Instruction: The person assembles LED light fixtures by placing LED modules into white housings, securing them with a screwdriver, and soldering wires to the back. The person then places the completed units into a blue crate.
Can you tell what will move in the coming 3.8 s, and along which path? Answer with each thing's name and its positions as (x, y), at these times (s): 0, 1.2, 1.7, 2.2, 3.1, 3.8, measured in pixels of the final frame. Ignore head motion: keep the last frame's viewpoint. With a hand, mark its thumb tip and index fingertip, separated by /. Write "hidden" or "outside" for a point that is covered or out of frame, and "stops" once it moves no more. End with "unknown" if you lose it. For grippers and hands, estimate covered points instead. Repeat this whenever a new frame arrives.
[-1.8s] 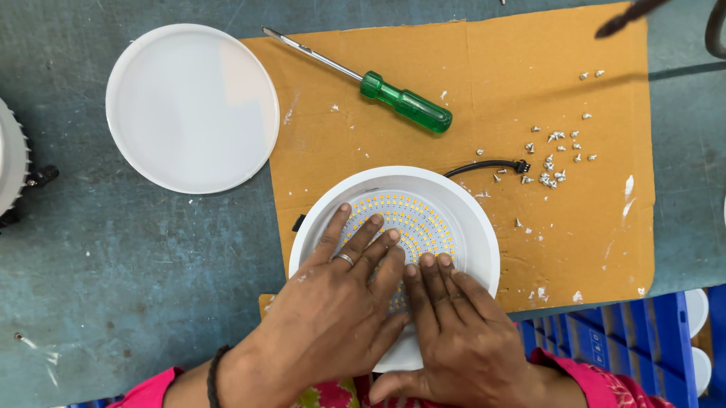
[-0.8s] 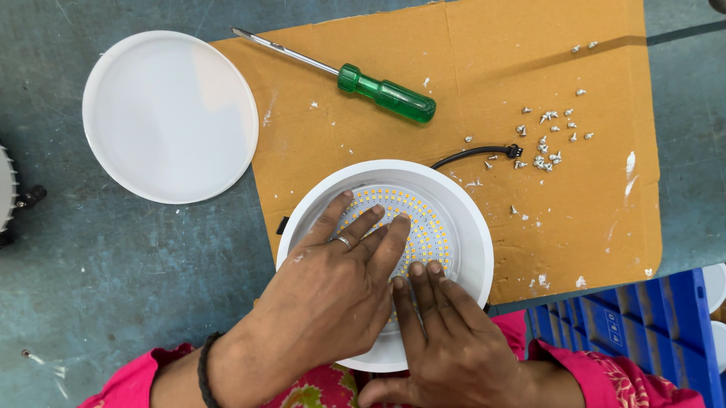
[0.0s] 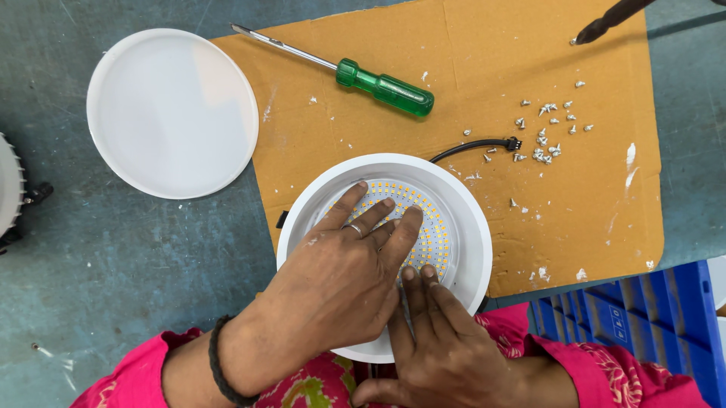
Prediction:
left hand: (390, 273)/(401, 208) (390, 280)/(401, 222) (384, 294)/(398, 241) (383, 276)/(397, 226) (447, 84)/(453, 81) (450, 108)/(452, 105)
right hand: (355, 397)/(410, 294) (390, 369)/(410, 283) (431, 317)/(414, 270) (427, 300)/(408, 256) (523, 259)/(530, 253) (493, 130)/(495, 125)

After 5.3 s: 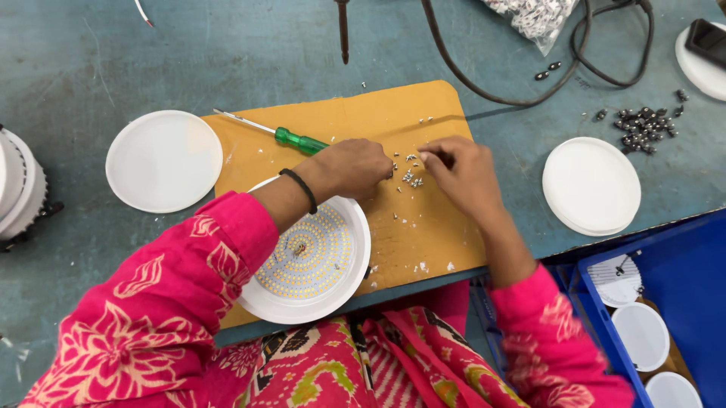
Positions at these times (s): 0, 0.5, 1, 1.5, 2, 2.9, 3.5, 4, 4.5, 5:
olive green electric screwdriver: (344, 25) (344, 25) (344, 25) (344, 25) outside (359, 219) (264, 181) (299, 177) (366, 166) (294, 156)
small silver screw: hidden hidden hidden (303, 245) (332, 195) (379, 226) (340, 225) stops
left hand: (369, 182)/(371, 181) (272, 240)/(268, 231) (222, 298)/(225, 298) (280, 263)/(268, 256) (309, 213)/(300, 208) (358, 246)/(354, 238) (361, 255)/(363, 223) (358, 259)/(358, 222) (335, 226)/(332, 234) (308, 196)/(292, 188)
right hand: (423, 156)/(423, 146) (400, 173)/(399, 162) (419, 161)/(430, 154) (404, 136)/(413, 138) outside (657, 220)/(525, 110) (511, 165)/(418, 112) (521, 171)/(426, 128) (545, 120)/(462, 94) (560, 108)/(434, 52)

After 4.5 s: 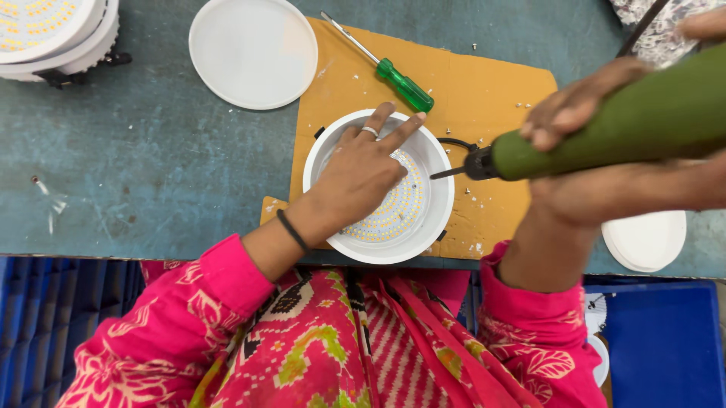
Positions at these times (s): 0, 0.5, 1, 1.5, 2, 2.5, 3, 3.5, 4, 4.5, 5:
olive green electric screwdriver: (601, 127) (592, 86) (584, 75) (575, 67) (533, 10) (527, 1) (576, 50) (580, 60) (589, 60) (588, 65) (563, 39)
left hand: (390, 181)/(384, 187) (383, 141)/(368, 128) (382, 172)/(370, 166) (383, 167)/(381, 160) (373, 175)/(374, 147) (376, 177)/(377, 144) (361, 154)/(375, 140) (386, 163)/(384, 149) (384, 164)/(380, 154) (384, 167)/(380, 156) (378, 154)/(379, 145)
right hand: (721, 144)/(612, 90) outside/(632, 32) outside/(625, 8) outside/(600, 21) (631, 39)/outside (624, 41)/outside outside outside outside/(628, 7) outside/(634, 3) (704, 100)/outside

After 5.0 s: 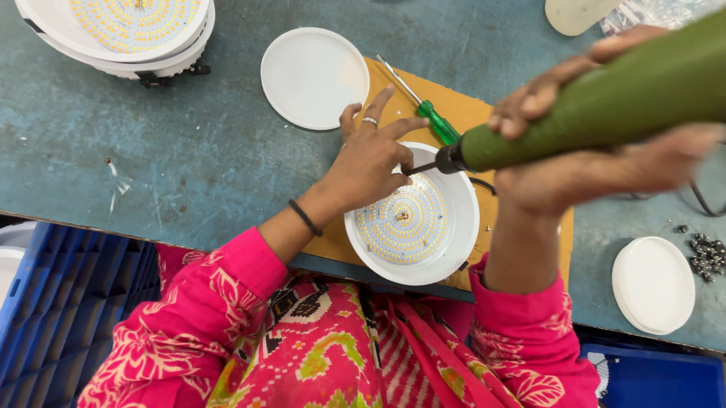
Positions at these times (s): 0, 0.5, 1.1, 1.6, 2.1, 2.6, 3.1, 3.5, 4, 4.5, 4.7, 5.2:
olive green electric screwdriver: (590, 109) (565, 65) (560, 66) (550, 63) (534, 63) (559, 67) (563, 84) (557, 93) (600, 224) (599, 289) (580, 298) (577, 291)
left hand: (402, 184)/(405, 176) (398, 201)/(405, 176) (396, 204)/(412, 166) (394, 205)/(411, 168) (397, 209)/(412, 165) (394, 208)/(403, 174) (406, 302)/(387, 219) (406, 296)/(384, 222) (420, 245)/(419, 244) (419, 241)/(410, 232) (414, 280)/(400, 270) (416, 274)/(405, 262)
right hand: (694, 169)/(587, 77) (622, 93)/(532, 48) (622, 97)/(522, 60) (608, 94)/(509, 62) (592, 84)/(501, 57) (605, 101)/(512, 69) (647, 118)/(537, 83) (621, 133)/(524, 88) outside/(653, 197) (690, 318)/(684, 305) (676, 316)/(682, 317) outside/(663, 292)

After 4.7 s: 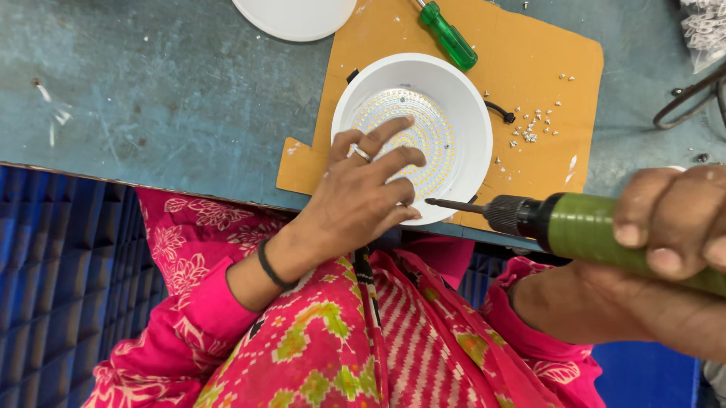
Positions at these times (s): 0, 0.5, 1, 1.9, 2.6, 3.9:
olive green electric screwdriver: (601, 230) (599, 223) (597, 197) (604, 203) (609, 213) (593, 177)
left hand: (414, 219)/(399, 208) (417, 212)/(405, 200) (413, 247)/(402, 187) (413, 239)/(414, 171) (416, 242)/(420, 170) (386, 186)/(394, 158)
right hand: (715, 245)/(721, 246) outside/(704, 219) outside/(671, 140) outside/(595, 200) outside/(623, 174) outside/(646, 183)

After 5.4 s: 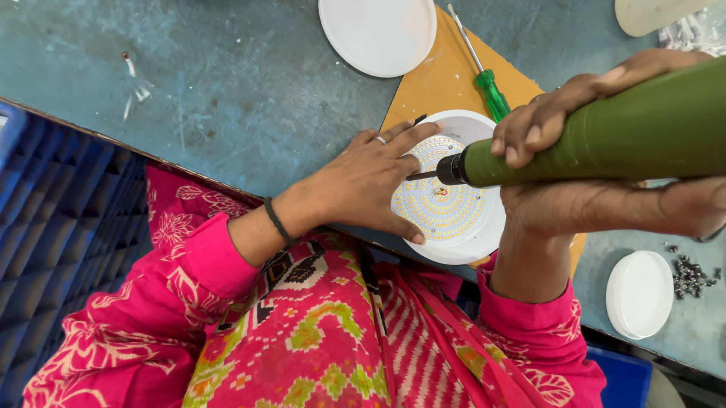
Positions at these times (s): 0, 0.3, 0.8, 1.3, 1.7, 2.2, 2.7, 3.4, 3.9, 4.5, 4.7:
white round light housing with LED module: (451, 187) (451, 187) (451, 187) (451, 187) (451, 187) (451, 187) (451, 187) (451, 187) (465, 188) (561, 202) (557, 193)
white round diffuser cover: (377, 28) (377, 28) (377, 28) (377, 28) (377, 28) (377, 28) (377, 28) (377, 19) outside (465, 207) (493, 210)
olive green electric screwdriver: (596, 134) (593, 174) (597, 185) (680, 235) (659, 242) (647, 247) (631, 245) hidden hidden outside outside
left hand: (412, 243)/(410, 176) (416, 261)/(443, 163) (414, 264)/(441, 162) (455, 289)/(455, 233) (457, 280)/(451, 232) (459, 278)/(453, 232) (449, 263)/(453, 230) (369, 102)/(366, 125) (432, 126)/(426, 114) (496, 182)/(519, 118) (483, 234)/(518, 134)
right hand: outside/(597, 114) outside/(605, 141) outside/(620, 139) outside outside outside outside/(700, 217) (426, 65)/(399, 58) (691, 126)/outside (487, 217)/(514, 197) (489, 214)/(518, 203)

